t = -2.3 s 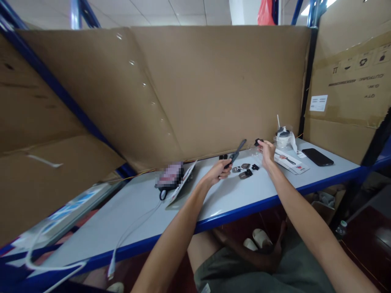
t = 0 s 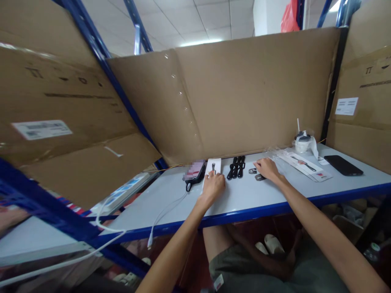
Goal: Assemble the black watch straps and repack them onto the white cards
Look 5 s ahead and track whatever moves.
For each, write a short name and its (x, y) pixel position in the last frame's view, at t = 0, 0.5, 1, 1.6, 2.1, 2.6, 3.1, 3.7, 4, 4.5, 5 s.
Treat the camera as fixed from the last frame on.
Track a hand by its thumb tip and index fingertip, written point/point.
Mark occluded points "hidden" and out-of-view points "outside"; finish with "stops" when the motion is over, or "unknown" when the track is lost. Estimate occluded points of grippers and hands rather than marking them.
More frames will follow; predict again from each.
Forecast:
white printed card: (213, 171) (215, 175) (217, 178) (240, 191) (239, 210) (235, 212) (230, 206) (235, 208) (246, 234) (250, 227) (279, 251)
clear plastic blister shell: hidden hidden hidden hidden hidden hidden hidden hidden (218, 192) (219, 193) (221, 201)
right hand: (255, 163)/(257, 169) (254, 162)/(256, 168) (223, 187)/(228, 195) (260, 210)/(261, 224) (253, 249)/(256, 250) (247, 241)/(252, 248) (262, 230)/(247, 229) (260, 241)/(245, 241) (281, 280)/(265, 289) (264, 243)/(269, 250) (326, 281)/(335, 292)

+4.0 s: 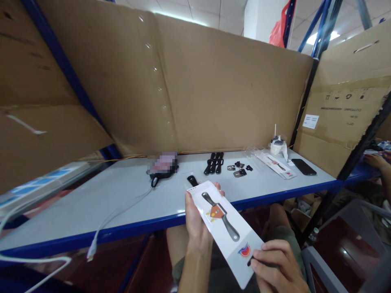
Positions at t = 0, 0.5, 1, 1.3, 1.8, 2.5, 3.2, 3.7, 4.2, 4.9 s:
black watch strap: (195, 186) (195, 185) (193, 194) (198, 191) (199, 192) (200, 191) stops
white printed card: (224, 227) (227, 221) (253, 240) (323, 186) (289, 177) (267, 174) (276, 169) stops
clear plastic blister shell: (196, 187) (196, 189) (196, 197) (203, 196) (204, 197) stops
left hand: (191, 190)/(211, 180) (194, 191)/(209, 182) (179, 194)/(195, 184) (181, 189)/(198, 181) (185, 188)/(200, 180) (188, 187)/(203, 178) (186, 186)/(203, 179) (188, 186)/(203, 178) stops
right hand: (257, 261)/(246, 269) (243, 232)/(244, 239) (289, 255)/(294, 263) (339, 210)/(334, 213) (299, 184)/(303, 188) (285, 169)/(285, 166) (283, 166)/(284, 164) (274, 160)/(279, 165) (267, 157)/(270, 161) (261, 160)/(261, 158)

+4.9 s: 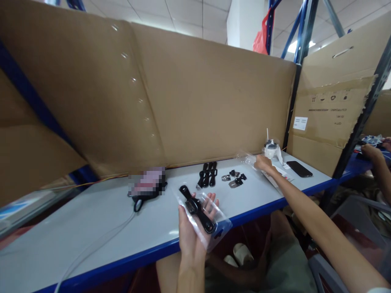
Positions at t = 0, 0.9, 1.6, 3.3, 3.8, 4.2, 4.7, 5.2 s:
black watch strap: (195, 208) (195, 209) (191, 203) (268, 181) (270, 181) (270, 181) (266, 180) (226, 164)
clear plastic blister shell: (201, 214) (201, 214) (191, 214) (242, 145) (238, 153) (240, 159) stops
clear plastic blister shell: (247, 160) (230, 159) (236, 158) (236, 158) hidden hidden hidden hidden
left hand: (180, 206)/(197, 193) (180, 205)/(195, 194) (184, 205)/(198, 191) (234, 150)/(232, 151) (236, 153)/(237, 154) (241, 158)/(244, 159) (231, 156)/(232, 160) (227, 162)/(230, 170)
right hand: (256, 165)/(256, 163) (248, 156)/(244, 148) (187, 207)/(194, 205) (270, 177)/(265, 180) (271, 177)/(267, 181) (271, 177)/(267, 181) (265, 176)/(262, 179) (227, 158)/(226, 160)

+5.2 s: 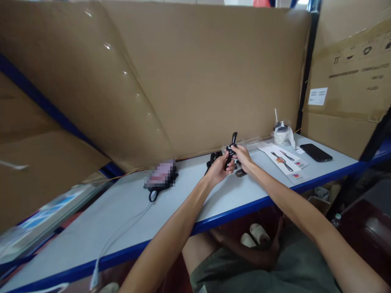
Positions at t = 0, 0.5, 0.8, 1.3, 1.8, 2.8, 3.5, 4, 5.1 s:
left hand: (231, 150)/(234, 158) (226, 158)/(226, 159) (225, 159)/(226, 158) (230, 159)/(229, 159) (229, 157)/(231, 162) (226, 157)/(230, 162) (226, 157)/(230, 161) (227, 158)/(229, 161) (230, 153)/(229, 163)
right hand: (231, 146)/(230, 148) (231, 148)/(229, 159) (227, 148)/(226, 157) (229, 154)/(230, 156) (234, 156)/(227, 151) (235, 158)/(226, 154) (236, 158)/(228, 152) (231, 155)/(230, 156) (237, 148)/(233, 155)

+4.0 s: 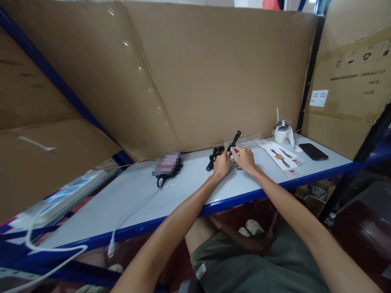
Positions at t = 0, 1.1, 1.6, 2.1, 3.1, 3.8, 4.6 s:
black watch strap: (231, 148) (222, 146) (227, 140) (216, 140) (202, 139) (205, 156) (206, 156)
small black cap piece: hidden hidden (241, 151) (247, 149) (259, 145) (256, 159) (255, 159)
right hand: (232, 150)/(231, 151) (237, 144)/(234, 151) (243, 146)/(239, 151) (243, 154)/(243, 156) (257, 144)/(258, 147) (256, 158)/(255, 155) (258, 155)/(255, 156)

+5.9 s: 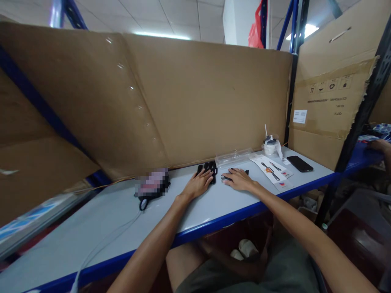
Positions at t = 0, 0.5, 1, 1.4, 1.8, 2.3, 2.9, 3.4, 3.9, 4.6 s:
left hand: (212, 179)/(214, 173) (211, 170)/(214, 167) (231, 183)/(236, 176) (232, 183)/(236, 181) (219, 180)/(224, 175) (221, 184)/(232, 176) (232, 182)/(232, 177) (231, 183)/(233, 175) (228, 182)/(231, 175) (226, 182)/(233, 173)
right hand: (224, 182)/(222, 175) (249, 169)/(246, 165) (244, 179)/(241, 175) (241, 183)/(236, 179) (246, 176)/(246, 175) (242, 179)/(240, 178) (246, 176)/(245, 176) (242, 181)/(239, 181) (242, 181)/(239, 178) (241, 179)/(240, 177)

